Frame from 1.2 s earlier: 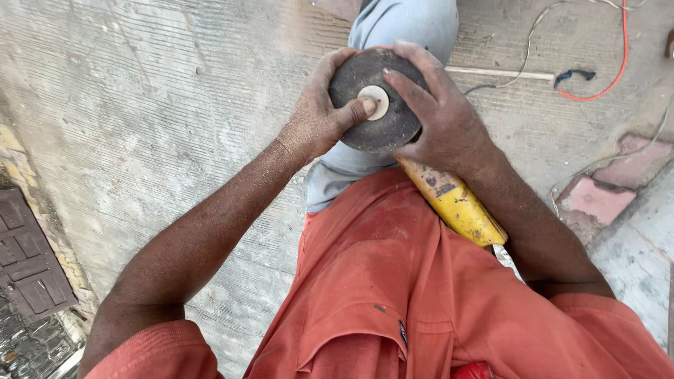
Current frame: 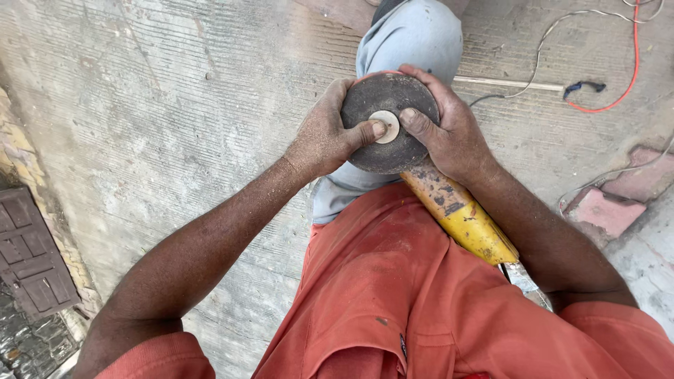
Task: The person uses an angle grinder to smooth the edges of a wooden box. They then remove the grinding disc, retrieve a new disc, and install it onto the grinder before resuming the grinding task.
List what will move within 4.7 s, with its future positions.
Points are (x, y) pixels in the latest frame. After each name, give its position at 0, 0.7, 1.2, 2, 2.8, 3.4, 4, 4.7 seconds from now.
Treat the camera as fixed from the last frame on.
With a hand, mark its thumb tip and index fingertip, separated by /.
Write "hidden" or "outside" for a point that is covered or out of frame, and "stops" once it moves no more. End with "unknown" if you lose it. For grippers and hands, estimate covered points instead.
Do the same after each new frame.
yellow angle grinder: (447, 202) (446, 206) (447, 206) (460, 217) (458, 216) (460, 217) stops
dark round sanding disc: (390, 122) (392, 127) (394, 126) (428, 143) (426, 145) (436, 143) (435, 146) (430, 153)
round metal lock nut: (383, 126) (386, 132) (388, 131) (421, 150) (419, 153) (430, 152) (431, 150) (424, 159)
left hand: (384, 130)/(361, 87) (391, 135)/(368, 91) (390, 137)/(377, 81) (410, 149)/(410, 95) (409, 153)/(408, 96) (416, 152)/(418, 92) (421, 149)/(421, 97) (413, 158)/(413, 105)
right hand: (403, 114)/(407, 74) (402, 124)/(408, 91) (404, 131)/(408, 85) (442, 148)/(449, 106) (436, 153)/(452, 98) (450, 151)/(464, 101) (451, 145)/(464, 100) (444, 161)/(460, 110)

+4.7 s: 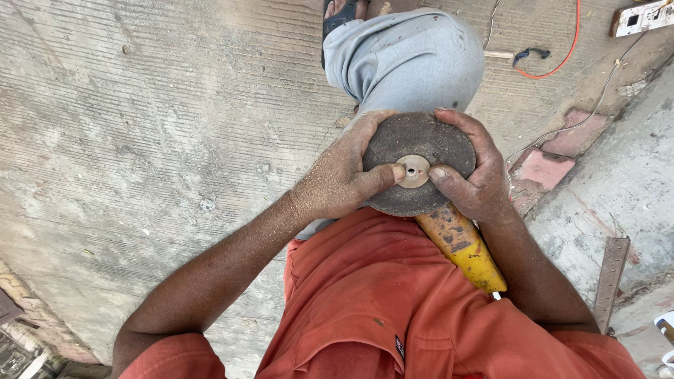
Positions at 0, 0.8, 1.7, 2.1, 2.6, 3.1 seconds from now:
yellow angle grinder: (450, 233) (448, 229) (428, 242) (428, 247) (440, 234) (446, 231)
dark round sanding disc: (418, 164) (410, 164) (336, 190) (332, 197) (373, 181) (398, 173)
round metal lock nut: (412, 171) (404, 174) hidden hidden (358, 193) (395, 181)
left hand: (403, 173)/(398, 113) (391, 176)/(387, 117) (306, 197)/(312, 143) (301, 211)/(300, 152) (351, 194)/(338, 144) (384, 183)/(378, 131)
right hand: (432, 172)/(443, 116) (428, 199)/(438, 118) (384, 216)/(364, 148) (377, 211)/(361, 152) (424, 198)/(406, 143) (430, 178)/(422, 147)

